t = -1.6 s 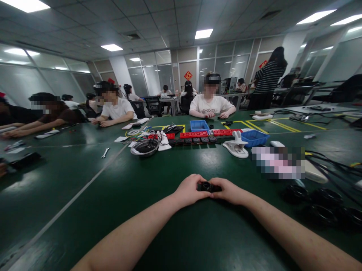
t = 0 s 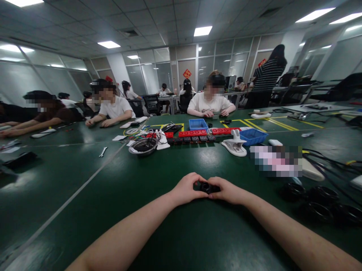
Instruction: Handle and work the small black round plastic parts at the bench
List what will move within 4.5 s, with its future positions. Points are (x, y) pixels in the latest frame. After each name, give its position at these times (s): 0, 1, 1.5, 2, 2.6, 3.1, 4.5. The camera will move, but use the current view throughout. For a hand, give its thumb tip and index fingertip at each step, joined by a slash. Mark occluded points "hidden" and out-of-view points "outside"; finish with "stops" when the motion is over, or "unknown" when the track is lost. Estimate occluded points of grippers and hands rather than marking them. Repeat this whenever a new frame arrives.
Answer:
right hand: (210, 197)/(207, 192) (209, 198)/(205, 190) (209, 196)/(207, 191) (203, 194)/(210, 189) (211, 197)/(206, 190) stops

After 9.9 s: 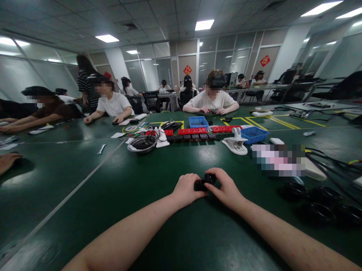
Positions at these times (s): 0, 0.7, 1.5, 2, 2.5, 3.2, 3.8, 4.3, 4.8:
small black plastic ring cap: (210, 178) (214, 178) (211, 178) (211, 178) (211, 178) (211, 178) (216, 187) (283, 206) outside
black round plastic housing: (200, 186) (196, 180) (212, 201) (263, 241) outside outside outside stops
left hand: (208, 195)/(201, 184) (202, 186)/(197, 177) (217, 212)/(207, 200) (223, 227)/(214, 204) (224, 222)/(214, 204) (222, 220)/(213, 204) (214, 210)/(213, 204) (215, 207)/(209, 206) (216, 206)/(210, 206)
right hand: (208, 184)/(206, 174) (212, 179)/(212, 173) (211, 206)/(214, 197) (260, 245)/(249, 230) outside (320, 231)/(323, 231) (213, 193)/(212, 185) unknown

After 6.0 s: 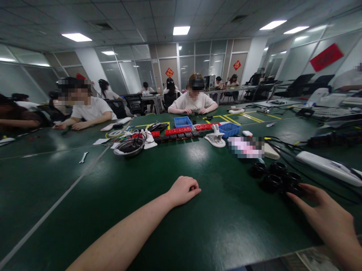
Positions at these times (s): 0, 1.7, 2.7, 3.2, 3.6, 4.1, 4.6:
black round plastic housing with ring: (259, 169) hidden (232, 172) (181, 178) (182, 177) (183, 176) (184, 173)
left hand: (202, 191)/(197, 192) (201, 191)/(197, 192) (201, 189)/(197, 189) (177, 165)/(180, 157) (180, 185)/(182, 168) (182, 185)/(186, 172) (188, 179)/(183, 171)

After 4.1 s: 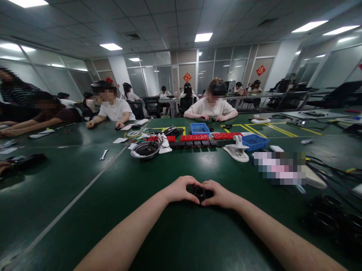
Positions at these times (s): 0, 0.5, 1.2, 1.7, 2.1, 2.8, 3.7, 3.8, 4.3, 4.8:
left hand: (200, 204)/(204, 188) (207, 197)/(200, 186) (207, 202)/(208, 185) (207, 202)/(206, 187) (208, 200)/(202, 186) (204, 202)/(206, 183) (207, 200)/(203, 186) (207, 198)/(202, 185) (204, 199)/(204, 186) (205, 200)/(204, 187)
right hand: (202, 206)/(198, 193) (200, 197)/(206, 190) (210, 201)/(201, 189) (210, 202)/(203, 193) (203, 201)/(209, 192) (207, 203)/(200, 191) (203, 203)/(208, 192) (201, 201)/(208, 192) (206, 202)/(198, 189) (207, 202)/(201, 193)

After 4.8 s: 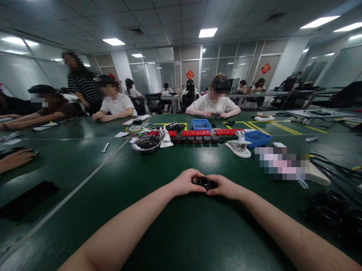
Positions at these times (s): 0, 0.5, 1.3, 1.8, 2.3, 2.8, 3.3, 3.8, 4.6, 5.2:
right hand: (208, 194)/(201, 185) (200, 192)/(207, 184) (209, 194)/(202, 185) (208, 195)/(205, 185) (200, 190)/(205, 182) (208, 196)/(201, 187) (208, 195)/(201, 186) (205, 196)/(208, 187) (209, 194)/(202, 186) (206, 194)/(207, 186)

